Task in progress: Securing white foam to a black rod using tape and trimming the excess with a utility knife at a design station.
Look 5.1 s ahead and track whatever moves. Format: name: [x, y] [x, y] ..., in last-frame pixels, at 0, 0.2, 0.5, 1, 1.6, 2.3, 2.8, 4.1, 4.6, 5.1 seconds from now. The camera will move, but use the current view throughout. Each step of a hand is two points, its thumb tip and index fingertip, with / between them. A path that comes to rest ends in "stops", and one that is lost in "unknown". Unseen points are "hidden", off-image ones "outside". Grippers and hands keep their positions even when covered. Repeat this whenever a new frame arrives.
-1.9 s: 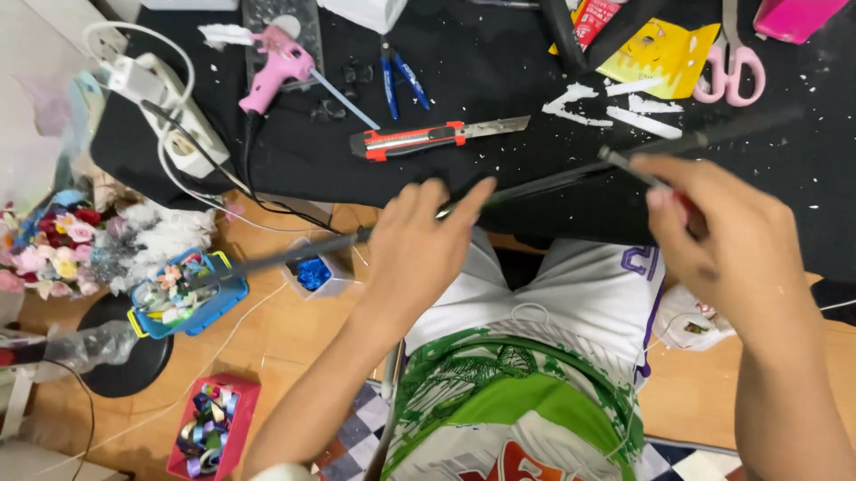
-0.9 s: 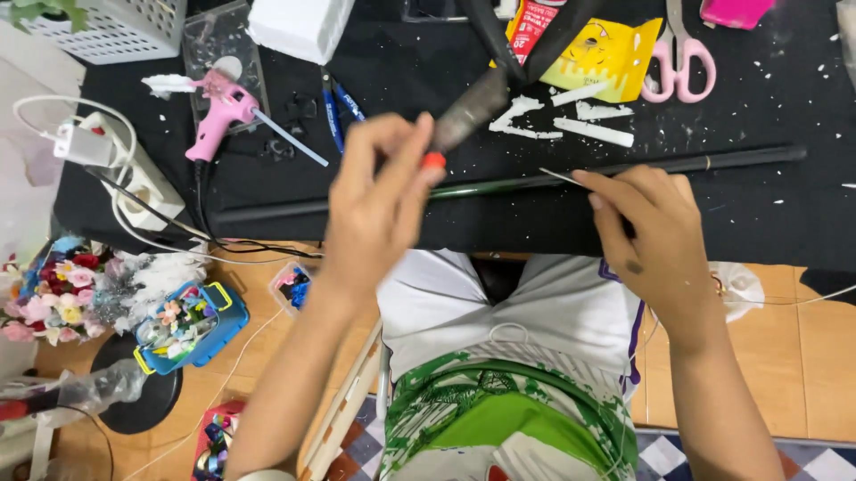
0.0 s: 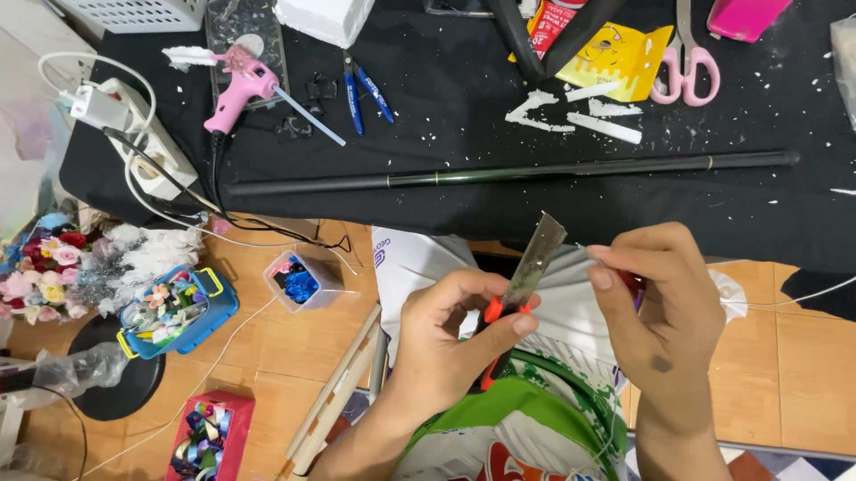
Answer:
red and black utility knife: [508, 305] [513, 309] [511, 312] [505, 306] [501, 303] [497, 299] [509, 306] [423, 99] stops
thin red-handled metal tool: [621, 274] [621, 273] [622, 277] [609, 275] [570, 254] [559, 264] [565, 247] [558, 266] [469, 241] [459, 248]
left hand: [530, 322]/[512, 301] [538, 327]/[520, 307] [532, 329]/[514, 309] [525, 322]/[508, 304] [519, 315]/[504, 303] [513, 307]/[504, 293] [527, 287]/[512, 266] [541, 286]/[551, 266] [468, 263]/[468, 243] [456, 262]/[461, 245]
right hand: [598, 266]/[595, 255] [595, 267]/[597, 255] [596, 270]/[596, 259] [585, 273]/[583, 259] [582, 275]/[571, 257] [572, 270]/[557, 266] [569, 253]/[555, 245] [565, 263]/[567, 253] [539, 277]/[521, 248] [548, 255]/[533, 230]

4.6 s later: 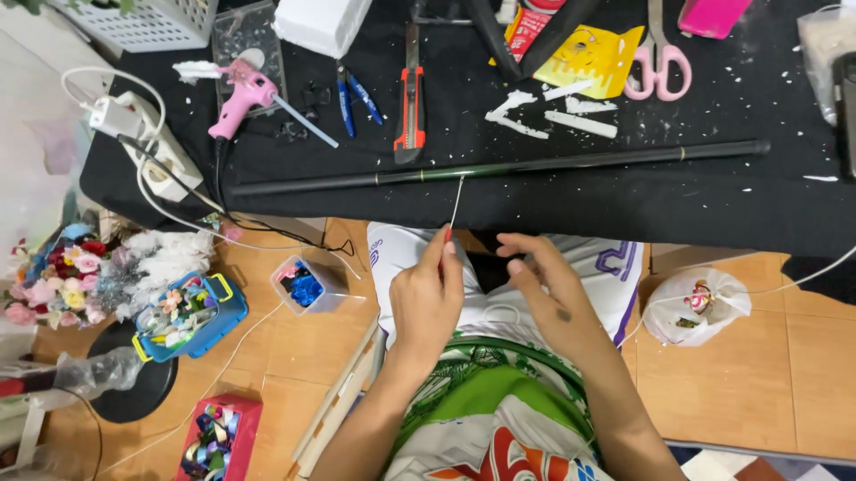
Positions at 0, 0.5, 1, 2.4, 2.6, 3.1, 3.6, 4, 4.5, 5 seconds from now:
thin red-handled metal tool: [449, 230] [441, 237] [411, 197] hidden hidden hidden [256, 5] [278, 130] [455, 237] [624, 281]
left hand: [448, 250]/[449, 233] [438, 251]/[443, 235] [413, 218]/[400, 171] [300, 2]/[316, 14] outside/[301, 20] outside/[281, 22] [258, 20]/[280, 33] [282, 148]/[283, 116] [433, 249]/[454, 225] [541, 300]/[557, 278]
right hand: [515, 263]/[499, 236] [522, 241]/[509, 217] [492, 223]/[480, 200] outside/[335, 16] outside/[336, 24] [340, 6]/[335, 30] unknown

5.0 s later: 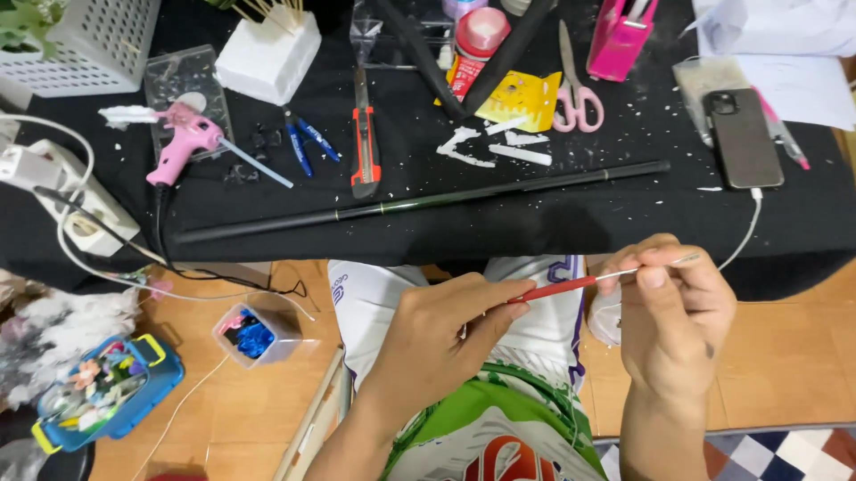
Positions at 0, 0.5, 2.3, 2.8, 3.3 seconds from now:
thin red-handled metal tool: [586, 282] [453, 153] [440, 162] stops
long black fabric sleeve: [459, 110] [459, 110] [635, 336] [625, 330] [562, 311]
left hand: [520, 307]/[531, 285] [409, 151]/[418, 145] [435, 260]/[458, 245] [449, 309]/[443, 323] [417, 278]/[416, 311]
right hand: [649, 271]/[642, 263] [591, 197]/[594, 195] unknown

